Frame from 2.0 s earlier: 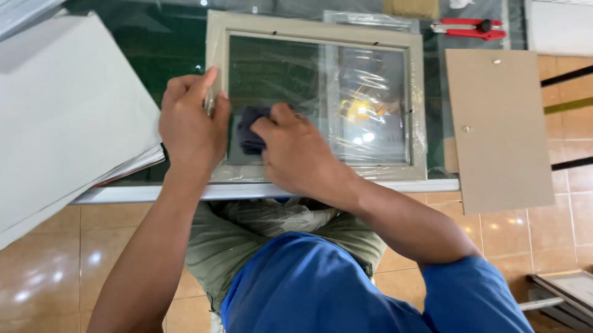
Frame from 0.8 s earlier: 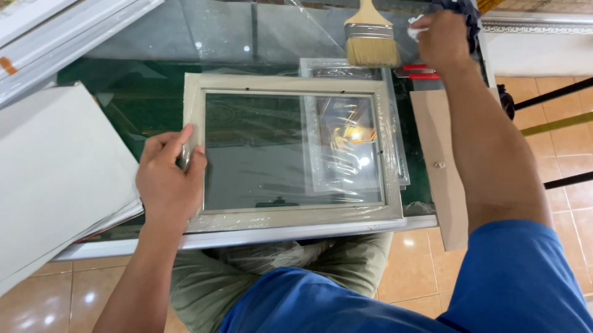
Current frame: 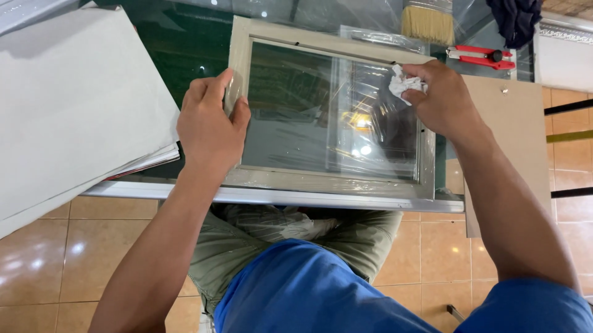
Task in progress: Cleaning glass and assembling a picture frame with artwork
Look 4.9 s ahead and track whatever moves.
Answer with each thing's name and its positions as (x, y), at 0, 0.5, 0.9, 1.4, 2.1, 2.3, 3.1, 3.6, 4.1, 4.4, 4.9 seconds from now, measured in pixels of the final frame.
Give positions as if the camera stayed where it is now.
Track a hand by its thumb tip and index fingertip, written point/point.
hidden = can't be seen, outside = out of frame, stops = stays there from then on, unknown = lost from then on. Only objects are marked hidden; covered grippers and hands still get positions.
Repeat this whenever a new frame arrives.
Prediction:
crumpled white tissue: (404, 84) (335, 64) (253, 47) (254, 99) (270, 158) (314, 166) (420, 107) (392, 130) (416, 127) (385, 77) (269, 64)
beige picture frame with glass: (334, 111) (325, 105) (326, 106) (324, 103) (332, 111) (333, 115) (332, 116) (333, 118) (334, 117) (333, 113) (330, 112)
right hand: (410, 95)/(405, 72) (339, 72)/(331, 59) (262, 52)/(248, 44) (266, 103)/(248, 99) (288, 161)/(267, 162) (331, 169)/(311, 169) (434, 116)/(419, 101) (410, 137)/(391, 133) (424, 139)/(415, 122) (389, 87)/(389, 72) (273, 72)/(268, 62)

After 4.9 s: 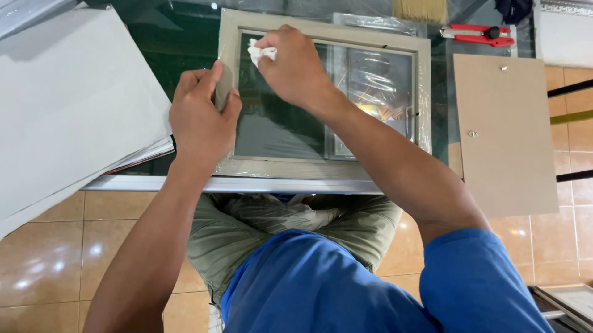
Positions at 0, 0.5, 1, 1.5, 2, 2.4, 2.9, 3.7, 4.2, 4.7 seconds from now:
crumpled white tissue: (260, 53) (374, 71) (287, 53) (320, 78) (380, 89) (294, 92) (402, 112) (391, 124) (263, 124) (237, 35)
right hand: (264, 59)/(260, 50) (377, 80)/(375, 67) (289, 50)/(281, 39) (318, 85)/(317, 73) (382, 91)/(379, 75) (291, 100)/(290, 90) (404, 114)/(404, 100) (393, 126)/(395, 112) (256, 137)/(258, 123) (246, 42)/(235, 33)

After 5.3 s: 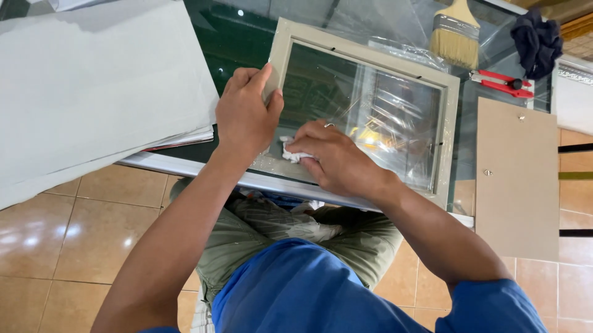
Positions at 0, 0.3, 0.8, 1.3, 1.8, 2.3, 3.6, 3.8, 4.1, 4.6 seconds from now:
crumpled white tissue: (294, 150) (297, 54) (408, 90) (328, 135) (412, 109) (354, 105) (315, 123) (319, 60) (292, 117) (293, 54)
right hand: (308, 162)/(288, 152) (309, 64)/(294, 54) (419, 103)/(407, 93) (333, 147)/(320, 140) (410, 115)/(405, 105) (354, 115)/(348, 95) (322, 134)/(318, 122) (332, 77)/(321, 51) (310, 132)/(288, 112) (314, 74)/(304, 60)

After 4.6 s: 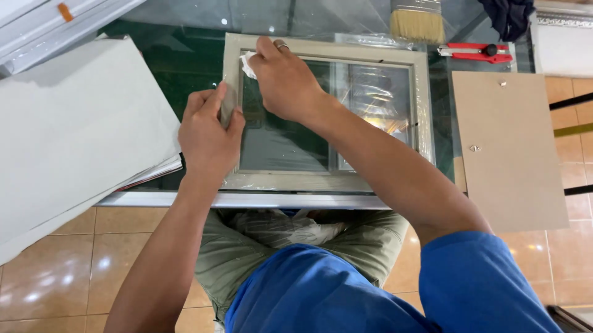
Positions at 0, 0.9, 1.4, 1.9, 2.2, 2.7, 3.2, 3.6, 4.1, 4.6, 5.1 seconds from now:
crumpled white tissue: (247, 64) (400, 148) (353, 161) (247, 157) (385, 134) (296, 140) (335, 109) (338, 118) (274, 101) (325, 97) (348, 75)
right hand: (273, 79)/(259, 67) (406, 156)/(390, 148) (374, 163)/(348, 165) (260, 156)/(241, 160) (401, 142)/(380, 137) (325, 135)/(294, 143) (349, 110)/(336, 114) (373, 130)/(337, 121) (296, 103)/(278, 106) (337, 99)/(328, 105) (356, 89)/(348, 74)

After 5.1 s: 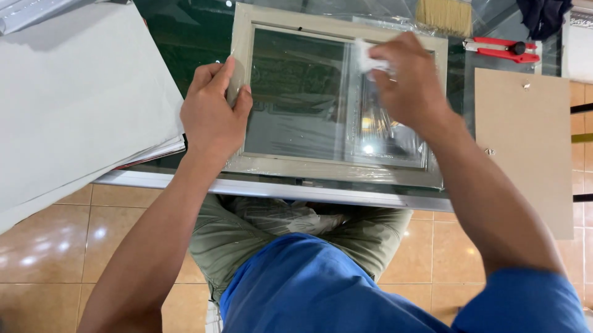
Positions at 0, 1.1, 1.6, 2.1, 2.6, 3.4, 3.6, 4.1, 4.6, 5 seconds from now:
crumpled white tissue: (372, 58) (405, 48) (262, 35) (377, 66) (387, 138) (441, 70) (456, 52) (494, 4) stops
paintbrush with orange-tipped handle: (444, 15) (444, 15) (444, 15) (444, 15) (444, 15) (450, 6) (448, 7) (492, 86) (289, 45) (290, 29)
beige picture frame with glass: (339, 97) (340, 102) (337, 104) (338, 101) (338, 105) (346, 110) (347, 112) (341, 104) (338, 98) (338, 97)
right hand: (378, 74)/(372, 56) (402, 61)/(405, 48) (272, 58)/(272, 46) (387, 77)/(379, 68) (404, 155)/(387, 143) (430, 3)/outside outside (521, 65)/(513, 53) (295, 17)/outside (282, 54)/(268, 20)

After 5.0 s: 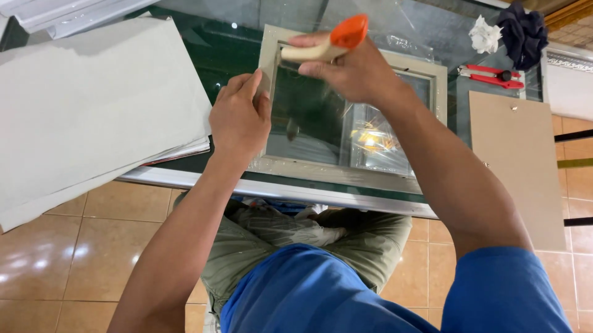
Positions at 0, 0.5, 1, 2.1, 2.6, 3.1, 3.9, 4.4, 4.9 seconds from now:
paintbrush with orange-tipped handle: (310, 52) (312, 172) (305, 76) (418, 144) (390, 62) (363, 43) (358, 92) (325, 112) (429, 89)
right hand: (305, 72)/(295, 42) (318, 195)/(303, 166) (313, 83)/(305, 56) (421, 136)/(408, 123) (399, 45)/(402, 44) (382, 21)/(385, 26) (375, 78)/(369, 53) (323, 117)/(321, 90) (437, 97)/(429, 79)

